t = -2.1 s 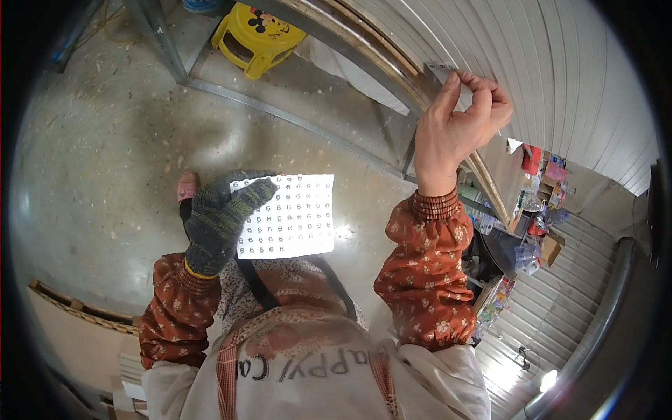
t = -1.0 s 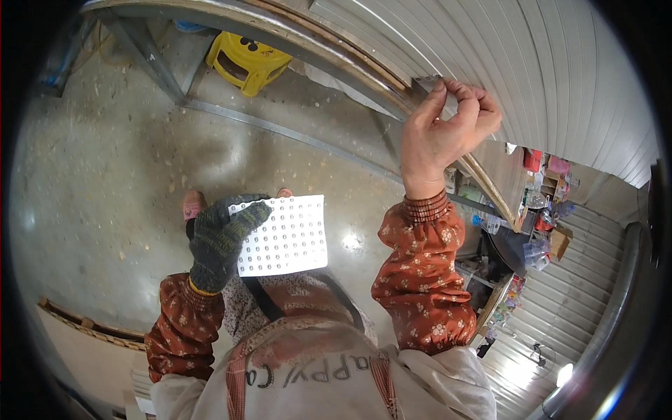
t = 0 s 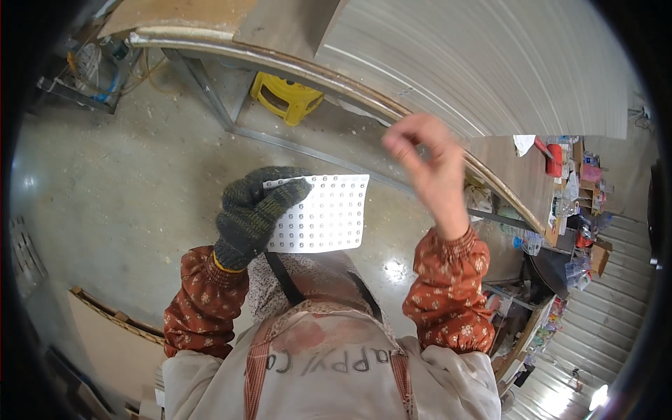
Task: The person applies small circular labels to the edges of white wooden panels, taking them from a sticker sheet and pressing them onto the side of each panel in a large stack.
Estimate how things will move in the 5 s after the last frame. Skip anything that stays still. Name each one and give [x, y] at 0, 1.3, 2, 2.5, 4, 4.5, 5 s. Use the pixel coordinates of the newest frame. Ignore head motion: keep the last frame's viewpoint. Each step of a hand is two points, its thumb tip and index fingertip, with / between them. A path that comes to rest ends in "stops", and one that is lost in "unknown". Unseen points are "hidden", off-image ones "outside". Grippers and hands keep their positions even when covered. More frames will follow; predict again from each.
white sticker sheet: [316, 214] [356, 203] [313, 213] [310, 214] [341, 206] [350, 210] [335, 198]
left hand: [297, 193]/[302, 177] [349, 177]/[352, 164] [297, 191]/[301, 180] [296, 194]/[298, 184] [332, 184]/[338, 165] [343, 184]/[345, 166] [320, 173]/[324, 161]
right hand: [388, 142]/[396, 134] [408, 174]/[416, 172] [429, 101]/[435, 96] [427, 99]/[432, 93] [378, 169]/[377, 159] [384, 177]/[389, 173] [428, 108]/[433, 106]

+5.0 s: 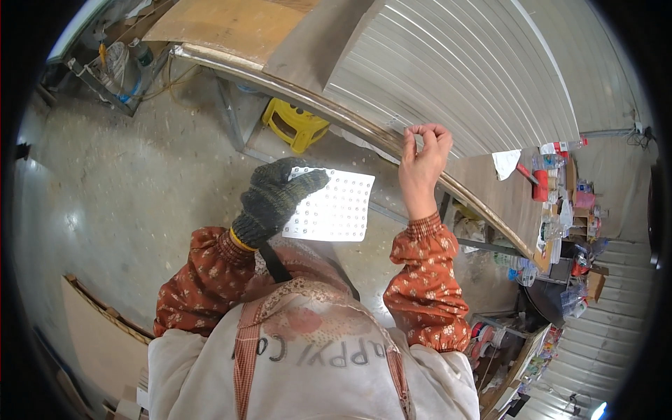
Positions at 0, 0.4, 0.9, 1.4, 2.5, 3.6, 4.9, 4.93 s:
white sticker sheet: [328, 204] [310, 204] [307, 205] [305, 205] [305, 202] [341, 209] [305, 216] [305, 217]
small round sticker: [407, 128] [409, 118] [411, 119] [410, 118] [418, 119] hidden hidden hidden
left hand: [316, 182]/[321, 173] [297, 183]/[299, 173] [293, 187]/[295, 178] [287, 194]/[295, 179] [290, 184]/[292, 173] [334, 194]/[347, 181] [292, 204]/[291, 192] [292, 204]/[291, 193]
right hand: [409, 134]/[413, 132] [409, 124]/[413, 120] [412, 123]/[414, 118] [411, 122]/[416, 117] [420, 122]/[426, 120] [366, 182]/[367, 176] [418, 119]/[424, 116] [418, 119]/[424, 116]

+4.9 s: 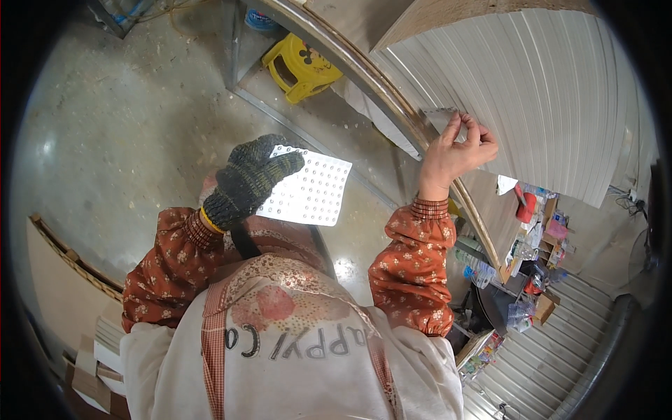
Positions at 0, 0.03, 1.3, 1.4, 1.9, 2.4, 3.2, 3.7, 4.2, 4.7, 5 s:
white sticker sheet: [304, 186] [304, 187] [299, 196] [300, 196] [301, 197] [298, 195] [339, 189] [354, 207] [350, 201] [342, 186] [332, 183]
small round sticker: hidden hidden hidden hidden hidden hidden hidden hidden [381, 169] [437, 122] [441, 110]
left hand: [293, 169]/[293, 154] [293, 169]/[292, 155] [288, 180]/[288, 167] [289, 181]/[288, 168] [290, 184]/[289, 170] [287, 181]/[287, 169] [324, 173]/[337, 157] [348, 187]/[363, 169] [347, 184]/[366, 167] [326, 165]/[342, 150] [318, 162]/[329, 149]
right hand: [455, 116]/[463, 116] [455, 116]/[463, 115] [456, 114]/[464, 112] [457, 113]/[464, 111] [459, 115]/[468, 111] [464, 112]/[475, 118] [384, 160]/[389, 150] [385, 184]/[389, 177] [384, 176]/[389, 171] [437, 128]/[442, 126] [441, 118]/[446, 113]

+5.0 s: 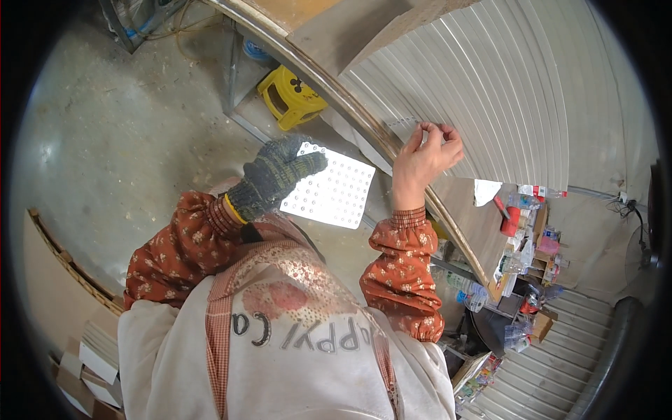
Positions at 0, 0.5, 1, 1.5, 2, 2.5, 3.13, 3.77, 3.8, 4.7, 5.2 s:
small round sticker: hidden hidden hidden hidden hidden hidden hidden hidden hidden [396, 143] [429, 123]
left hand: [316, 167]/[325, 156] [313, 166]/[323, 154] [311, 164]/[317, 157] [308, 164]/[311, 156] [308, 164]/[309, 158] [308, 163]/[310, 157] [314, 163]/[315, 151] [321, 177]/[338, 163] [320, 178]/[339, 165] [323, 167]/[330, 153] [313, 166]/[317, 151]
right hand: [421, 131]/[424, 126] [427, 131]/[431, 126] [426, 131]/[431, 127] [429, 129]/[432, 126] [427, 129]/[431, 122] [427, 128]/[431, 126] [429, 124]/[434, 140] [348, 164]/[349, 157] [347, 164]/[349, 157] [397, 147]/[399, 148] [427, 126]/[432, 125]

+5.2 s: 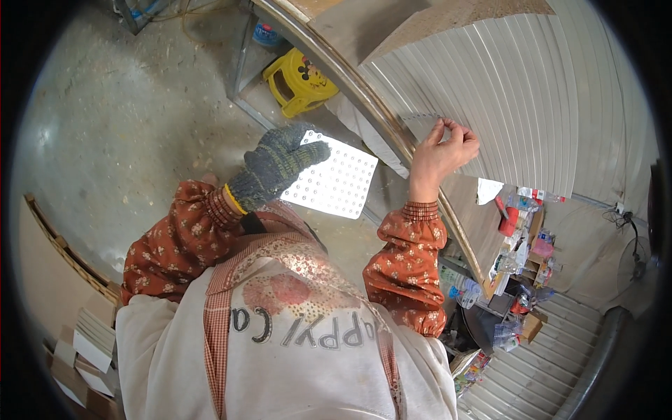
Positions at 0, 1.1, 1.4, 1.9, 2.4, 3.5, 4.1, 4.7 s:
left hand: [322, 156]/[326, 141] [314, 158]/[325, 145] [314, 154]/[318, 146] [313, 166]/[325, 153] stops
right hand: [439, 123]/[445, 122] [445, 123]/[449, 124] [445, 122]/[450, 123] [445, 128]/[453, 140] [437, 115]/[444, 128] [363, 150]/[365, 143] [362, 157]/[365, 151] [357, 152]/[362, 151]

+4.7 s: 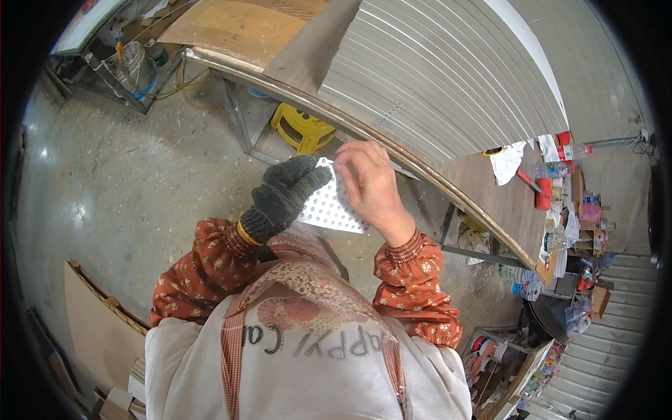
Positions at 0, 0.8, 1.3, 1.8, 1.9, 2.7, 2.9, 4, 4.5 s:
white sticker sheet: [332, 197] [334, 194] [329, 189] [328, 189] [327, 187] [327, 188] [330, 192] [334, 211] [333, 212]
small round sticker: [336, 161] [420, 108] [417, 106] [418, 105] [418, 105] [419, 105] [415, 102] hidden hidden
left hand: [315, 181]/[322, 174] [300, 188]/[312, 172] [298, 184]/[309, 169] [300, 183]/[308, 168] [300, 182]/[309, 168] [299, 185]/[308, 169] [303, 186]/[310, 170] [319, 205]/[325, 185] [315, 199]/[325, 186]
right hand: [341, 167]/[343, 164] [421, 114]/[424, 109] [419, 113]/[419, 107] [420, 112]/[421, 106] [421, 112]/[421, 105] [421, 112]/[423, 106] [420, 107]/[432, 111] [338, 174]/[336, 168] [336, 178]/[335, 171]

